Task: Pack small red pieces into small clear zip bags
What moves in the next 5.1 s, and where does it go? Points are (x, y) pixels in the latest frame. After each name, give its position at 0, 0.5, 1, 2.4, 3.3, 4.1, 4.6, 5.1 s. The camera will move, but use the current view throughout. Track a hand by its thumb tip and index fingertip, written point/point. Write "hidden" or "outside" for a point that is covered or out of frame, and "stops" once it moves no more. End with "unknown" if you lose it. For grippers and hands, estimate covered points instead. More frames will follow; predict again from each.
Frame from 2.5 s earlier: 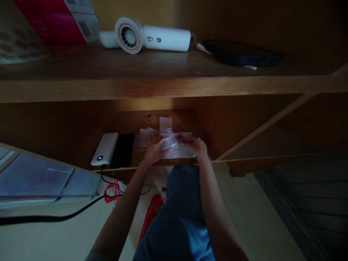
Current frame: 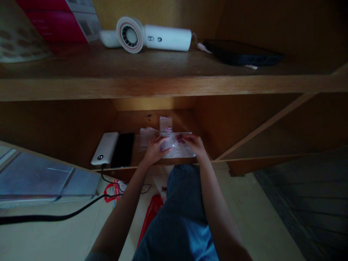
right hand: (183, 139)/(182, 139) (178, 141)/(177, 141) (177, 142)/(177, 141) (182, 144)/(181, 143) (177, 141)/(176, 141) (188, 138)/(186, 136) (182, 143)/(180, 141) (181, 143)/(180, 142)

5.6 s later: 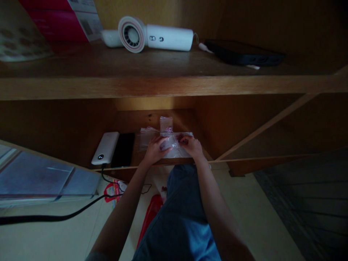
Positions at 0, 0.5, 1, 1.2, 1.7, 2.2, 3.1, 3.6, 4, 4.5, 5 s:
right hand: (182, 143)/(180, 142) (182, 143)/(180, 142) (180, 140)/(178, 141) (179, 141)/(177, 141) (179, 139)/(178, 139) (184, 142)/(186, 141) (182, 141)/(181, 141) (178, 141)/(178, 143) (177, 141)/(177, 143) (175, 140)/(176, 142) (173, 145)/(174, 148)

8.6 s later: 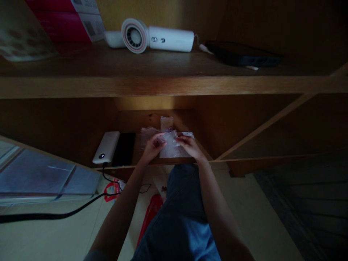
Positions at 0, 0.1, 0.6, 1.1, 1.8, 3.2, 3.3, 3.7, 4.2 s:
small clear zip bag: (169, 138) (168, 139) (168, 138) (167, 138) (167, 139) (166, 120) (166, 120) (167, 121) (167, 123)
left hand: (166, 143)/(165, 135) (166, 143)/(165, 135) (165, 142)/(159, 138) (167, 146)/(164, 140) (168, 146)/(165, 140) (165, 124)/(165, 121) (166, 124)/(165, 121) (167, 125)/(166, 121) (161, 125)/(159, 121)
right hand: (175, 139)/(176, 143) (175, 138)/(174, 142) (176, 133)/(175, 140) (175, 132)/(173, 138) (174, 132)/(171, 138) (181, 128)/(178, 127) stops

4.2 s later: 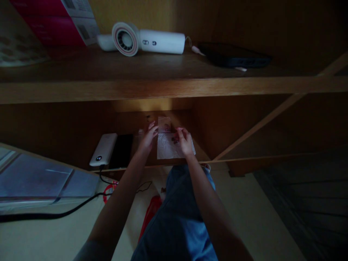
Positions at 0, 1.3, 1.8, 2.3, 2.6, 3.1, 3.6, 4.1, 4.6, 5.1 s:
small clear zip bag: hidden (150, 135) (154, 135) (162, 139) (162, 140) (164, 141) (165, 141) stops
left hand: (158, 127)/(156, 123) (148, 140)/(150, 134) (151, 138)/(152, 133) (157, 140)/(158, 132) (166, 145)/(161, 129) (172, 146)/(166, 130) (172, 144)/(168, 133) (171, 145)/(168, 135) stops
right hand: (179, 128)/(175, 129) (180, 128)/(175, 131) (175, 132)/(173, 132) (168, 140)/(167, 142) (168, 141)/(167, 142) (171, 140)/(169, 139) (169, 140)/(169, 142) (175, 135)/(173, 135) (181, 141)/(180, 141) (180, 142)/(180, 141)

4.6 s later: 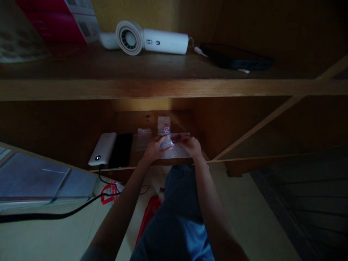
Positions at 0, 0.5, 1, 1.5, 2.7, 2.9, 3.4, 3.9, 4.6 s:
right hand: (180, 141)/(180, 141) (180, 142)/(180, 141) (173, 142)/(172, 143) (180, 140)/(179, 140) (182, 139)/(180, 139) (175, 141)/(174, 141) (174, 141)/(174, 140) (182, 141)/(183, 140) (182, 141)/(183, 141)

